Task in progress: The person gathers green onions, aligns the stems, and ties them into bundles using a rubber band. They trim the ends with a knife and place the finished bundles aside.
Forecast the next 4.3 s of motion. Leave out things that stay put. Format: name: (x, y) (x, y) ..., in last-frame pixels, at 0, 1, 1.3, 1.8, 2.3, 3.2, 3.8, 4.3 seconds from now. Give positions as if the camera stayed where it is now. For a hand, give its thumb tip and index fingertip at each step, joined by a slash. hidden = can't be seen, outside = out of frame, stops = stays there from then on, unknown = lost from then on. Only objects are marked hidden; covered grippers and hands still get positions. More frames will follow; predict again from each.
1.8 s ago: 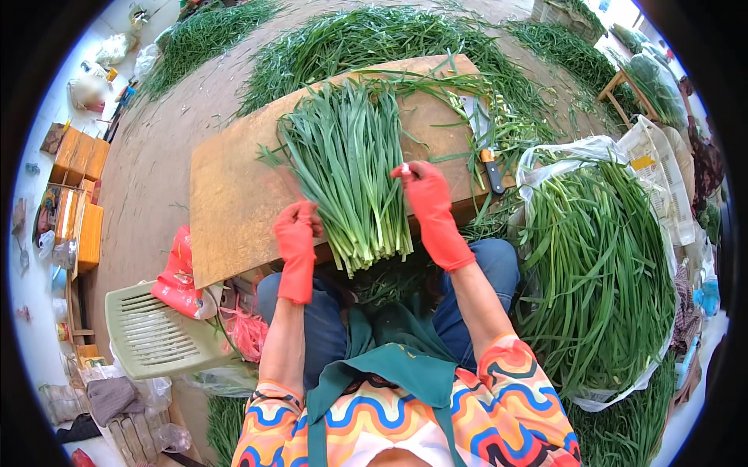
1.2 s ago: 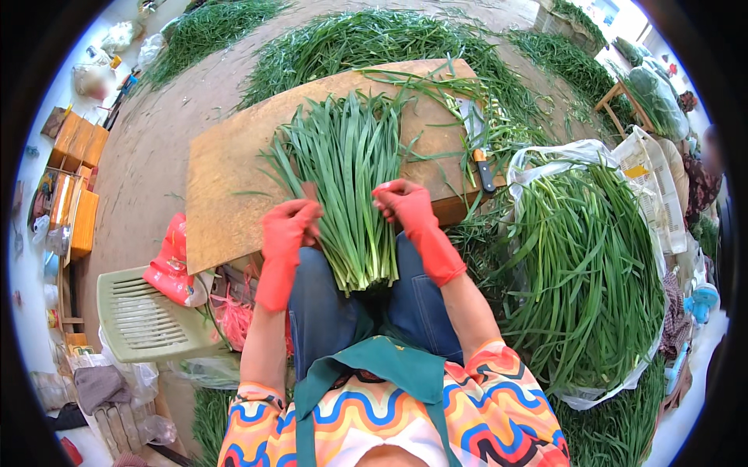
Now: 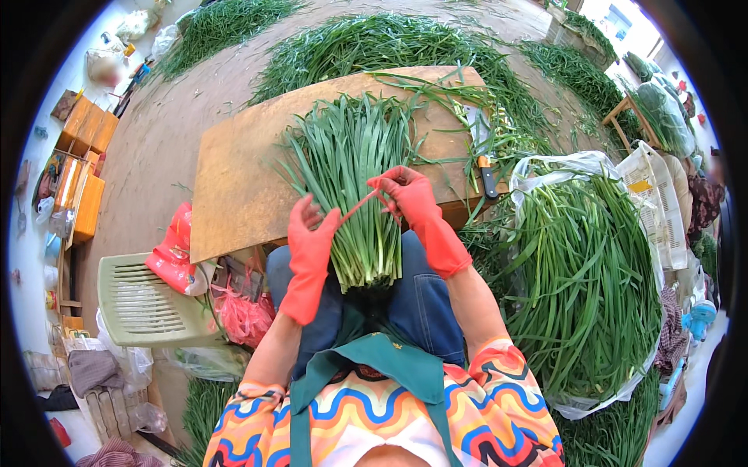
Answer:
bundle of green onions: (356, 187) (351, 195) (334, 221) (337, 219) (323, 86) (344, 145) (338, 142) (327, 148)
single pink plastic tie: (359, 204) (354, 208) (327, 262) (355, 292) (359, 180) (321, 187) (316, 184) (326, 198)
left hand: (335, 211)/(309, 197) (344, 224)/(357, 216) (323, 261)/(362, 261) (343, 241)/(341, 222) (317, 119)/(308, 79) (308, 205)/(285, 186) (306, 192)/(286, 174) (322, 224)/(314, 194)
right hand: (380, 179)/(380, 181) (413, 196)/(428, 187) (335, 243)/(367, 210) (353, 240)/(356, 224) (340, 80)/(349, 70) (355, 111)/(350, 100) (405, 178)/(401, 170) (470, 155)/(476, 152)

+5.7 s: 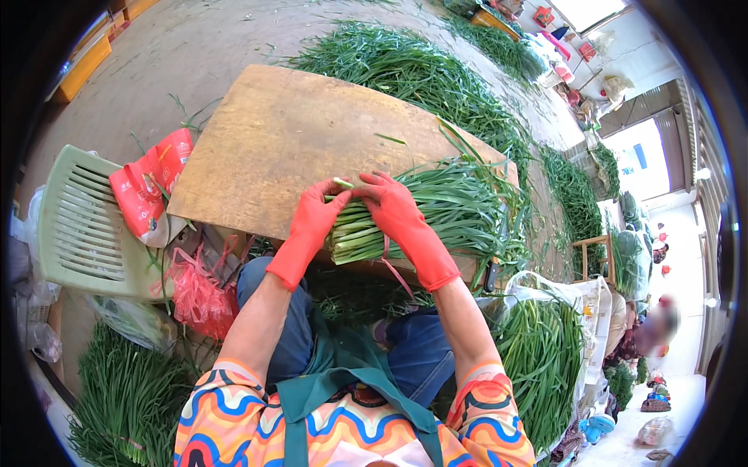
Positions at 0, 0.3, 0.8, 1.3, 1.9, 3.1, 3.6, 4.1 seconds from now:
left hand: (348, 194)/(346, 182) (340, 210)/(331, 171) (341, 214)/(333, 180) (349, 209)/(352, 200) (346, 200)/(343, 206) (343, 208)/(339, 204) (329, 217)/(330, 213) (348, 218)/(342, 210)
right hand: (362, 202)/(355, 193) (365, 202)/(359, 191) (370, 203)/(368, 199) (442, 100)/(434, 89) (372, 208)/(373, 203) (364, 212)/(368, 214) (372, 205)/(366, 193) (360, 214)/(360, 210)

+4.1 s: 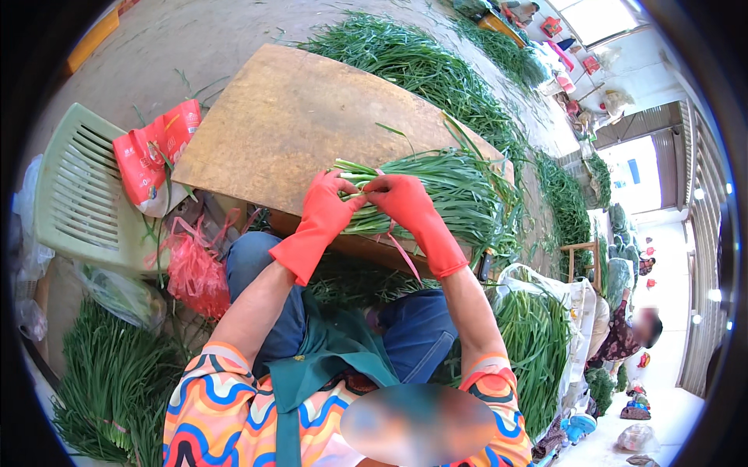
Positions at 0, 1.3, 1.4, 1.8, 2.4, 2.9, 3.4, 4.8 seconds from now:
bundle of green onions: (438, 194) (430, 188) (427, 187) (432, 195) (429, 194) (436, 190) (410, 194) (428, 191)
single pink plastic tie: (392, 233) (392, 233) (392, 233) (392, 233) (392, 233) (392, 233) (392, 233) (428, 231)
single green onion leaf: hidden hidden hidden (558, 104) (266, 77) stops
left hand: (356, 198)/(350, 189) (313, 184)/(309, 183) (330, 195)/(327, 189) (336, 199)/(329, 198) (339, 230)/(332, 230) (349, 228)/(344, 219) (334, 204)/(328, 197) (361, 218)/(380, 152)
right hand: (369, 194)/(369, 190) (347, 178)/(336, 176) (348, 180)/(342, 183) (620, 119)/(617, 104) (357, 224)/(354, 213) (361, 225)/(360, 217) (435, 161)/(425, 152) (379, 236)/(369, 244)

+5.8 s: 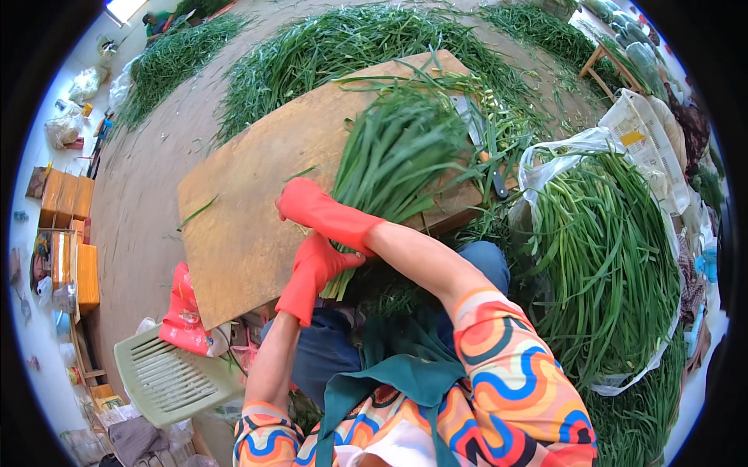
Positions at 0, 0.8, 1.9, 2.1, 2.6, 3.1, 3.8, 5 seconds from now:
bundle of green onions: (383, 173) (368, 170) (374, 172) (374, 165) (380, 168) (384, 170) (371, 185) (381, 167)
single pink plastic tie: hidden (355, 224) (367, 225) (366, 230) (371, 227) (377, 232) (368, 239) (379, 235)
left hand: (356, 252)/(343, 227) (359, 253)/(332, 223) (365, 259)/(321, 221) (368, 261)/(321, 219) (369, 259)/(326, 221) (373, 262)/(324, 218) stops
right hand: (283, 215)/(289, 215) (379, 153)/(375, 167) (429, 140)/(424, 143) (378, 183)/(385, 188) (449, 121)/(448, 124) (430, 104)/(432, 101) (348, 162)/(358, 145) (434, 109)/(435, 107)

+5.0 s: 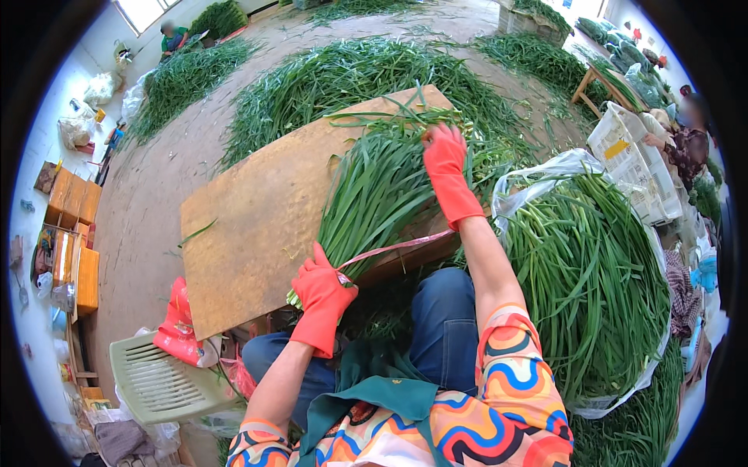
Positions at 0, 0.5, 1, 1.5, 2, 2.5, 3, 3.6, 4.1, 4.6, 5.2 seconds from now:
bundle of green onions: (372, 198) (375, 201) (272, 281) (275, 360) (264, 441) outside stops
single pink plastic tie: (356, 259) (352, 251) (287, 327) (212, 421) outside hidden hidden hidden hidden hidden hidden
grey rectangular block: hidden hidden hidden hidden hidden hidden (257, 338) (263, 343) (272, 330) (263, 343) (258, 353)
bunch of pink plastic ties: (237, 374) (237, 374) (237, 374) (237, 374) (237, 374) (237, 374) (237, 374) (261, 382) (268, 377) stops
left hand: (354, 289)/(312, 243) (355, 281)/(319, 240) (223, 328)/(257, 306) (223, 437)/(205, 412) outside outside (258, 344)/(233, 347) (265, 357)/(246, 357) (229, 366)/(227, 364) (226, 355)/(230, 354) (238, 363)/(236, 361)
right hand: (419, 144)/(420, 142) (444, 134)/(448, 129) (300, 356)/(243, 274) (331, 392)/(315, 370) (443, 236)/(444, 246) (451, 243)/(452, 246) (390, 267)/(394, 266) (262, 347)/(264, 318) (263, 325)/(270, 309) (254, 339)/(263, 323) (238, 341)/(246, 334)

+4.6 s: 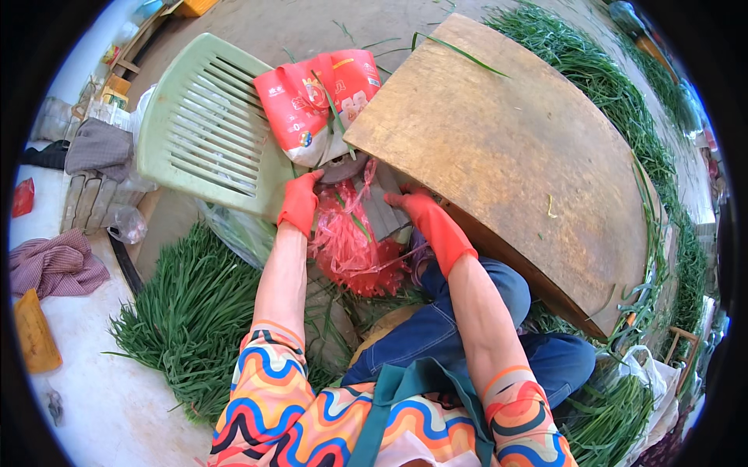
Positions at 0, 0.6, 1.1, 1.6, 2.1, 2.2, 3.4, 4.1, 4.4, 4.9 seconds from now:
red and white printed bag: (316, 105) (316, 105) (319, 95) (311, 9) (485, 80) (479, 73) stops
round brown grinding disc: (341, 168) (345, 177) (352, 194) (354, 204) (367, 195) (359, 193) (327, 193) (355, 168) (334, 167) (341, 168)
grey rectangular block: (383, 208) (363, 207) (330, 167) (332, 175) (332, 170) (332, 169) (310, 150) (350, 123) (326, 125) (331, 132)
bunch of pink plastic ties: (351, 239) (351, 239) (351, 239) (351, 239) (351, 239) (351, 239) (351, 239) (317, 221) (303, 216) (300, 209)
left hand: (321, 171)/(325, 172) (333, 196)/(329, 189) (297, 117)/(287, 124) (243, 11)/(234, 16) (429, 65)/(423, 59) (399, 66)/(392, 52) (299, 131)/(302, 121) (350, 221)/(330, 195) (343, 196)/(336, 182) (333, 215)/(317, 190)
right hand: (382, 195)/(398, 186) (359, 177)/(365, 175) (357, 193)/(368, 185) (355, 201)/(363, 200) (366, 191)/(379, 173) (362, 193)/(372, 172) (334, 193)/(333, 183) (361, 167)/(370, 158) (343, 167)/(352, 153) (343, 168)/(367, 158)

